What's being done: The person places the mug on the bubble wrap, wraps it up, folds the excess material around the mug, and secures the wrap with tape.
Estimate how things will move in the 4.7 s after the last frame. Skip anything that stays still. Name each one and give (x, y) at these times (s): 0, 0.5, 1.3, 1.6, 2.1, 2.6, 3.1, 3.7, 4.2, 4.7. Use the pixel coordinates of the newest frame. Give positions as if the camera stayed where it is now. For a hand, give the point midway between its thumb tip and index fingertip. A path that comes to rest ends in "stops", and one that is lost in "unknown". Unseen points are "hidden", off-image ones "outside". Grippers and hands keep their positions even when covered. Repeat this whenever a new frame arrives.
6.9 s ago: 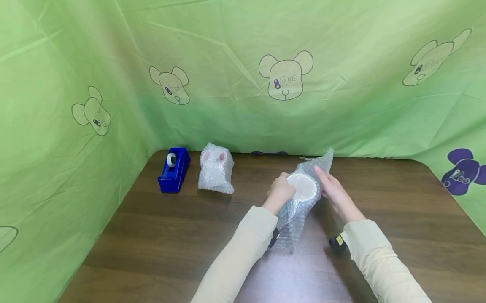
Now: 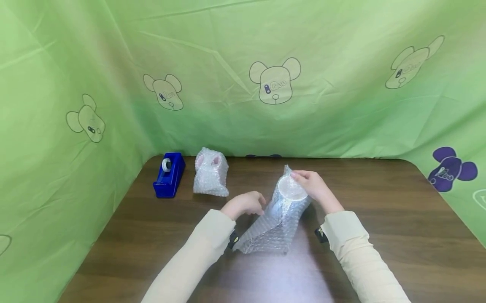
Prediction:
left hand: (270, 211) (271, 219) (272, 197) (277, 198) (283, 197) (293, 191) stops

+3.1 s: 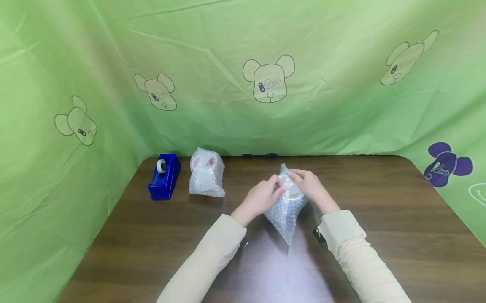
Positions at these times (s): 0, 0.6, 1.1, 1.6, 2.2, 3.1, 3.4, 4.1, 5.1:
left hand: (289, 190) (290, 190) (291, 191) (290, 187) (292, 188) (294, 189) (293, 189) (276, 169) (147, 176)
right hand: (295, 171) (294, 171) (296, 170) (299, 174) (296, 181) (292, 186) stops

